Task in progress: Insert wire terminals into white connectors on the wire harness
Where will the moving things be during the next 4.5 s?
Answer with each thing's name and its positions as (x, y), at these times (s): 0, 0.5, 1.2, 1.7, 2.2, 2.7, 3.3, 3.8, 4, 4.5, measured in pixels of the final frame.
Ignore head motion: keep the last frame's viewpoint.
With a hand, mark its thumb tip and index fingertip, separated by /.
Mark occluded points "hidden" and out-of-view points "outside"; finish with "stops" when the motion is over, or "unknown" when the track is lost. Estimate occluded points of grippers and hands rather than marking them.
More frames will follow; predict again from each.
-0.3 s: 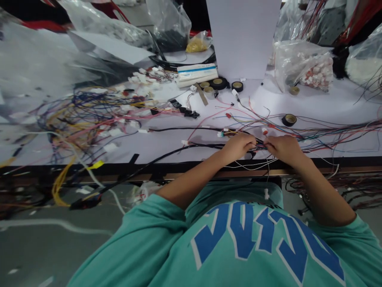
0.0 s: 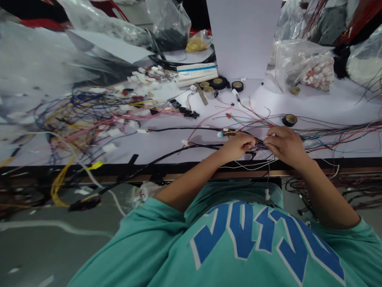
right hand: (266, 142)/(264, 143) (266, 144)/(264, 147) (267, 143)/(264, 147) (266, 146)/(258, 145) (264, 149)/(258, 149) (266, 153)/(254, 147) (254, 146)/(255, 145) (253, 147)/(254, 145) (255, 148)/(252, 141) (259, 147)/(253, 145)

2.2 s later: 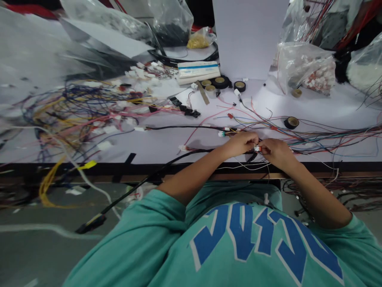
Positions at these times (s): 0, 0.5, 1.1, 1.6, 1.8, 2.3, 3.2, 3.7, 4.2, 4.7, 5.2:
left hand: (251, 145)/(254, 147) (248, 149)/(251, 149) (249, 148)/(253, 146) (248, 148)/(251, 149) (247, 149)/(251, 150) (249, 150)/(253, 150) (246, 148)/(248, 149) (239, 142)/(232, 136) (211, 131)/(212, 127) (246, 154)/(250, 152) (249, 153)/(252, 152)
right hand: (265, 151)/(259, 151) (268, 155)/(255, 148) (256, 148)/(256, 147) (255, 149)/(255, 147) (257, 150)/(253, 142) (260, 149)/(255, 147) (256, 148)/(254, 149) (261, 140)/(261, 142) (260, 141)/(262, 143) (267, 152)/(265, 156) (262, 149)/(252, 146)

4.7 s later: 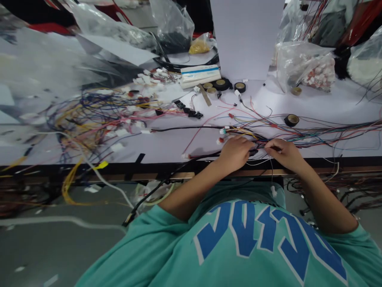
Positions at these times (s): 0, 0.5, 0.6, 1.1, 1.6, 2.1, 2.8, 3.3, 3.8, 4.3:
black-sleeved wire harness with colored wires and white connectors: (259, 148) (257, 147) (257, 147) (257, 146) (257, 144) (256, 142) (258, 140) stops
left hand: (247, 152)/(252, 150) (250, 151)/(253, 150) (250, 151)/(254, 150) (254, 148)/(255, 149) (254, 147)/(253, 149) (254, 146)/(253, 149) (254, 140)/(257, 143) (254, 149)/(255, 143) (251, 148)/(253, 145) (256, 139)/(254, 135)
right hand: (268, 149)/(266, 153) (263, 146)/(253, 144) (263, 146)/(254, 145) (262, 148)/(255, 147) (260, 147)/(257, 147) (257, 141)/(255, 142) (258, 138)/(254, 139) (256, 133)/(252, 135) (253, 133)/(250, 135) (259, 132)/(256, 133)

